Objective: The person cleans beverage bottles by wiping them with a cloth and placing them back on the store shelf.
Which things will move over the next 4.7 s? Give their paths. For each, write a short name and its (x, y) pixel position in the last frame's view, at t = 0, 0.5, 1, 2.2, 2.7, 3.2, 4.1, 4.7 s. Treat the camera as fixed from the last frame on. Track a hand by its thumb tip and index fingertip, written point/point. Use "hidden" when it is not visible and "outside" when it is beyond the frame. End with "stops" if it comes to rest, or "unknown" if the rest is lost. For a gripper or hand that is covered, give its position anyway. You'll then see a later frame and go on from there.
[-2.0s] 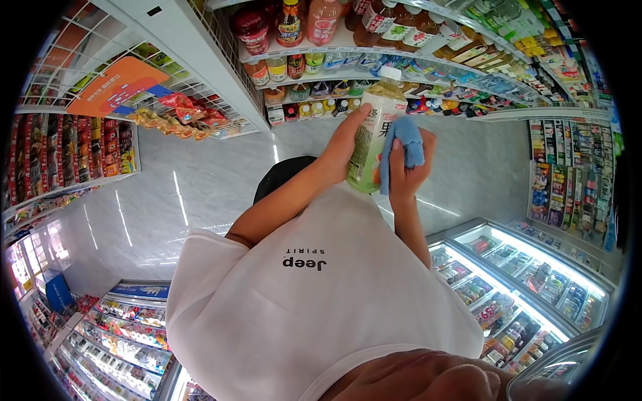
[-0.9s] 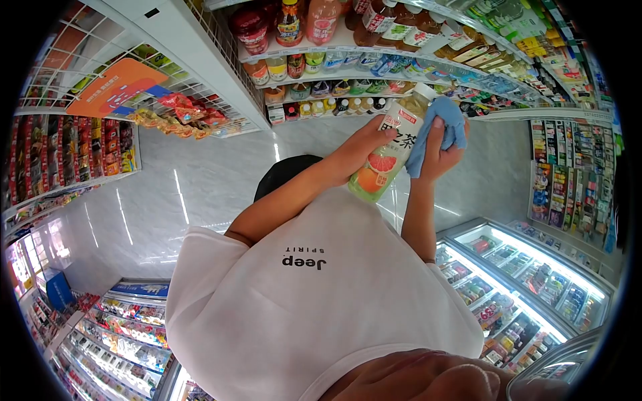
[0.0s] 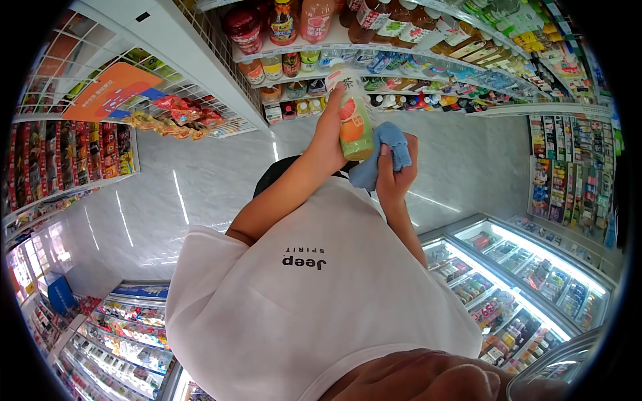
grapefruit-label tea bottle: (350, 112) (348, 112) (352, 103) (354, 24) (352, 22) (350, 19) (347, 13) (347, 13)
blue cleaning cloth: (386, 151) (355, 169) (389, 150) (393, 163) (391, 162) (389, 160) (410, 134) (430, 111)
left hand: (338, 86)/(363, 95) (330, 86)/(356, 94) (362, 101)/(352, 90) (359, 37)/(360, 8) (360, 33)/(356, 3) (349, 16)/outside (387, 26)/outside (387, 24)/outside
right hand: (381, 147)/(387, 136) (356, 169)/(355, 158) (390, 145)/(398, 138) (392, 159)/(400, 152) unknown

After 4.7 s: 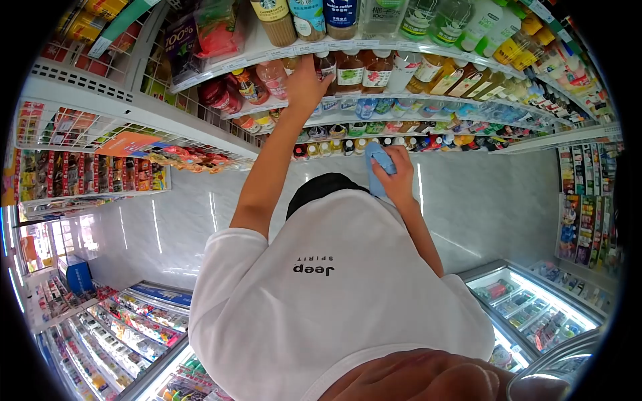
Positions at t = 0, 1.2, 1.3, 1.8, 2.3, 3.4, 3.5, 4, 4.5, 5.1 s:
blue cleaning cloth: (377, 164) (388, 151) (393, 151) (366, 175) (369, 183) (402, 152) (391, 160) (384, 194) (404, 167) (410, 140)
amber tea bottle with red and white label: (325, 72) (319, 120) (316, 127) (336, 140) (349, 145) (372, 161) (370, 158) (363, 143) (377, 170) (378, 170)
left hand: (334, 75)/(312, 51) (301, 115)/(306, 92) (281, 113)/(321, 101) (308, 120)/(342, 117) (334, 125)/(361, 126) (370, 153)/(362, 128) (366, 145)/(362, 123) (343, 123)/(364, 120) (382, 153)/(388, 151) (368, 144)/(388, 151)
right hand: (375, 162)/(382, 150) (384, 145)/(392, 138) (391, 145)/(398, 138) (359, 179)/(366, 157) (366, 186)/(370, 166) (395, 155)/(407, 141) (384, 165)/(394, 150) (376, 199)/(383, 188) (395, 168)/(408, 153) (404, 132)/(412, 124)

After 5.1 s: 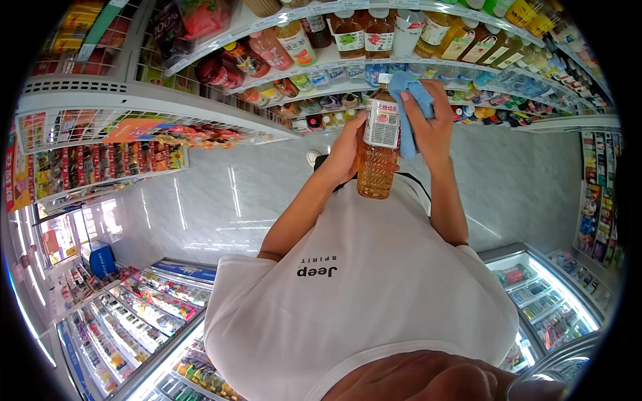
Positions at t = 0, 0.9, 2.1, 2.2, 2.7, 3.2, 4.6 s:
blue cleaning cloth: (410, 103) (383, 130) (396, 156) (406, 147) (413, 110) (388, 130) (408, 167)
amber tea bottle with red and white label: (380, 138) (375, 124) (377, 124) (380, 136) (380, 142) (364, 120) (363, 120)
left hand: (363, 110)/(389, 117) (355, 97)/(384, 102) (362, 106)/(366, 98) (373, 116)/(378, 103) (376, 122)/(382, 108) (350, 100)/(361, 88) (343, 100)/(358, 91)
right hand: (402, 95)/(412, 86) (385, 140)/(382, 120) (388, 161)/(398, 141) (395, 148)/(407, 129) (403, 108)/(412, 93) (378, 135)/(388, 114) (396, 171)/(407, 153)

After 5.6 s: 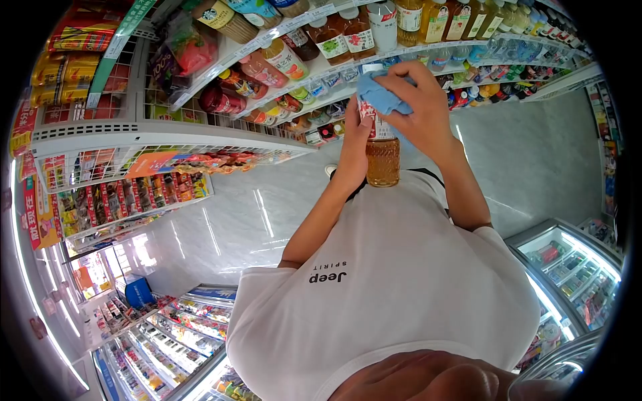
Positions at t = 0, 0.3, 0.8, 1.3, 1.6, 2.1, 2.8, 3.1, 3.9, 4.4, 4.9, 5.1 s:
blue cleaning cloth: (382, 94) (372, 118) (384, 159) (418, 105) (430, 106) (438, 199) (417, 208) (407, 183) (383, 123) (335, 100) (326, 91) (323, 84)
amber tea bottle with red and white label: (379, 130) (370, 121) (354, 124) (362, 130) (390, 147) (389, 190) (352, 172) (356, 134) (361, 98) (324, 71) (317, 59) (315, 55)
left hand: (368, 116)/(362, 92) (351, 111)/(352, 96) (329, 108)/(359, 103) (385, 146)/(348, 102) (407, 176)/(378, 113) (395, 229)/(420, 173) (322, 191)/(348, 169) (355, 152)/(325, 124) (367, 109)/(356, 77) (315, 80)/(303, 50) (303, 70)/(290, 42) (303, 65)/(287, 40)
right hand: (382, 107)/(379, 85) (375, 132)/(368, 114) (380, 165)/(377, 157) (416, 100)/(415, 84) (419, 108)/(413, 92) (441, 207)/(425, 197) (408, 199)/(408, 171) (393, 185)/(389, 144) (368, 119)/(364, 87) (323, 88)/(324, 59) (317, 79)/(328, 68) (317, 76)/(330, 64)

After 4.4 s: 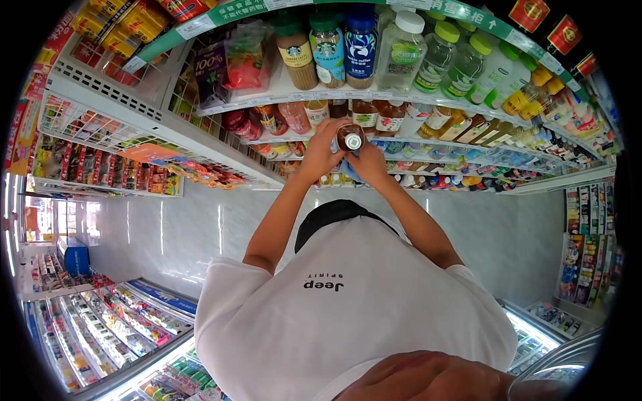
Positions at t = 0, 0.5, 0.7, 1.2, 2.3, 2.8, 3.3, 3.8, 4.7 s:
blue cleaning cloth: (349, 168) (342, 156) (342, 149) (348, 146) (404, 196) (424, 209) (435, 207) (458, 201) (435, 254)
amber tea bottle with red and white label: (349, 138) (346, 124) (346, 119) (344, 115) (335, 111) stops
square tea bottle with green grape label: (364, 115) (364, 115) (364, 115) (364, 115) (365, 117) (365, 139) (368, 184) (421, 227) (417, 203)
left hand: (345, 150)/(348, 121) (337, 134)/(339, 106) (337, 130)/(337, 102) (336, 120)/(328, 102) (367, 127)/(358, 102) (369, 151)/(369, 130) (357, 178)/(359, 163) (425, 207)/(430, 196) (422, 180)/(433, 179)
right hand: (343, 154)/(354, 128) (339, 142)/(352, 135) (341, 140)/(355, 133) (343, 137)/(356, 126) (401, 184)/(408, 176) (421, 197)/(425, 188) (444, 190)/(440, 185) (447, 203)/(459, 191) (430, 257)/(436, 249)

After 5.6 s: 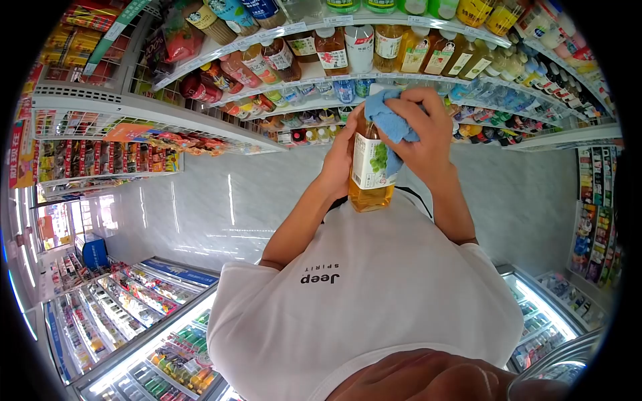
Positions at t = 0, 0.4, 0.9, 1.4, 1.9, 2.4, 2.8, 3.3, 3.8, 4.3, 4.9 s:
blue cleaning cloth: (389, 120) (377, 160) (390, 190) (366, 202) (369, 162) (409, 126) (419, 128) (402, 127) (393, 134) (376, 135) (381, 170)
square tea bottle with green grape label: (372, 156) (375, 128) (368, 125) (350, 132) (362, 132) (373, 159) (375, 166) (378, 163) (359, 160) (356, 157) (360, 132)
left hand: (352, 116)/(372, 107) (344, 102)/(379, 99) (336, 95)/(369, 96) (313, 97)/(360, 99) (331, 109)/(357, 99) (362, 123)/(372, 112) (358, 119)/(385, 116) (379, 124)/(384, 113) (331, 138)/(356, 112) (365, 149)/(355, 102) (338, 104)/(366, 105)
right hand: (382, 125)/(389, 102) (376, 169)/(374, 153) (380, 197)/(384, 190) (362, 209)/(359, 200) (366, 168)/(367, 153) (391, 126)/(400, 108) (399, 124)/(408, 107) (390, 127)/(401, 110) (374, 131)/(385, 112) (369, 136)/(377, 115) (376, 181)/(377, 162)

